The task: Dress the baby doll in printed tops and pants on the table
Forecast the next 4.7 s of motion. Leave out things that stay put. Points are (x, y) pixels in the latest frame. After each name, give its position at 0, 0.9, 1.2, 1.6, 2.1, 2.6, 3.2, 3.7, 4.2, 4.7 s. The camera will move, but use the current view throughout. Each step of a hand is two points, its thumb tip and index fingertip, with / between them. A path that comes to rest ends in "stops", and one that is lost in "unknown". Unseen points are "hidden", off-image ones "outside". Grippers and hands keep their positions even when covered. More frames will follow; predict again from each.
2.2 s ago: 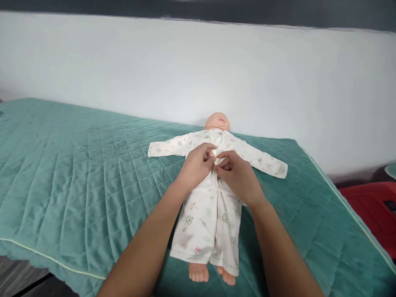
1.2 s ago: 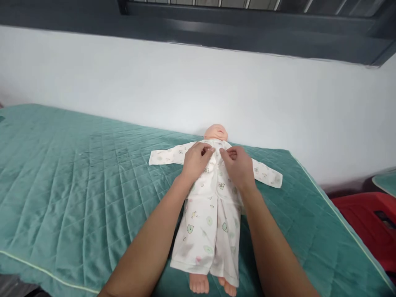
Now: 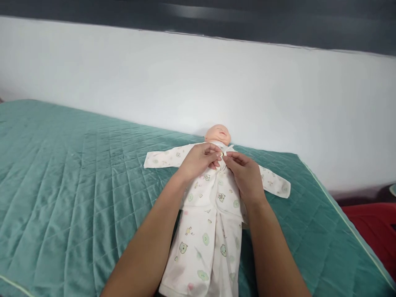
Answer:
left hand: (220, 154)/(223, 154) (215, 156)/(221, 152) (208, 145)/(212, 144) (214, 144)/(214, 146) (216, 141)/(218, 143) (216, 143)/(220, 145) (217, 144)/(220, 144) (218, 144)/(220, 142) (213, 146)/(217, 142) (212, 145)/(217, 142)
right hand: (224, 156)/(224, 155) (218, 163)/(221, 155) (228, 156)/(228, 155) (221, 151)/(223, 150) (217, 147)/(222, 152) (224, 144)/(222, 146) (218, 147)/(218, 146) (218, 151)/(217, 145) (224, 146)/(225, 144) (224, 148)/(220, 146)

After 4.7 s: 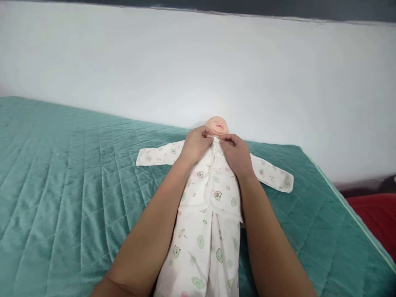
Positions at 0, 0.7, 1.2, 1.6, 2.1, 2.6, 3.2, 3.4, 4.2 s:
white printed baby pants: (203, 254) (203, 254) (203, 254) (203, 254) (203, 254) (203, 254) (203, 254) (203, 254) (202, 269)
left hand: (210, 139)/(215, 136) (208, 139)/(218, 139) (208, 135)/(217, 136) (199, 137)/(206, 136) (153, 166)/(146, 148) (141, 160)/(148, 148) (136, 159)/(145, 148) (135, 167)/(142, 151) outside/(172, 273)
right hand: (222, 142)/(219, 139) (227, 145)/(215, 141) (220, 142)/(214, 141) (226, 144)/(220, 141) (261, 177)/(269, 165) (271, 181)/(280, 174) (275, 181)/(282, 174) (274, 186)/(281, 178) outside

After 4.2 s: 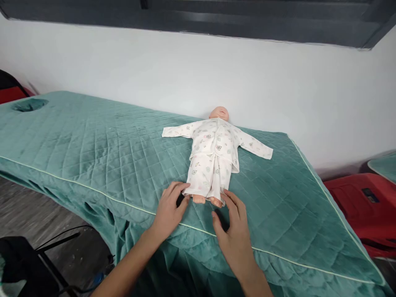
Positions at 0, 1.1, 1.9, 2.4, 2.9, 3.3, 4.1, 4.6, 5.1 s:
left hand: (187, 195)/(191, 186) (186, 201)/(190, 194) (206, 196)/(210, 195) (204, 205)/(209, 201) (196, 203)/(198, 196) (194, 203)/(197, 196) (189, 166)/(189, 163) (205, 157)/(208, 148) (210, 152)/(210, 153)
right hand: (216, 211)/(217, 191) (211, 205)/(206, 197) (223, 202)/(223, 204) (228, 212)/(227, 209) (227, 214)/(226, 207) (233, 211)/(231, 204) (238, 191)/(239, 183) (215, 155)/(218, 147) (224, 153)/(221, 150)

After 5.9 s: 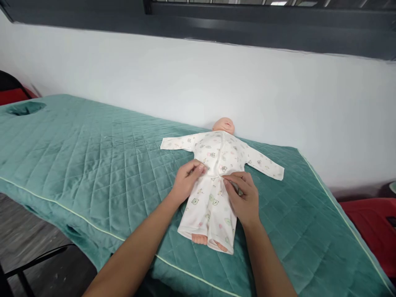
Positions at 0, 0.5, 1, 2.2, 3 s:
left hand: (203, 165)/(205, 173) (172, 152)/(177, 139) (160, 147)/(167, 137) (161, 148)/(166, 139) (158, 160)/(157, 151)
right hand: (226, 181)/(222, 177) (245, 176)/(242, 176) (261, 176)/(266, 174) (285, 173)/(287, 167) (284, 200)/(290, 187)

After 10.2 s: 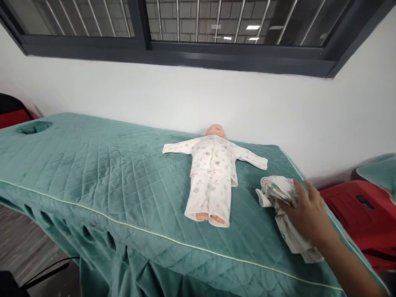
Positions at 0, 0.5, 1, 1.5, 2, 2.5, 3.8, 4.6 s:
right hand: (281, 196)/(292, 178) (240, 173)/(246, 162) (220, 140)/(219, 137) (216, 141)/(216, 137) (215, 141)/(215, 138) (219, 140)/(218, 138) (219, 149)/(218, 142) (221, 150)/(220, 149)

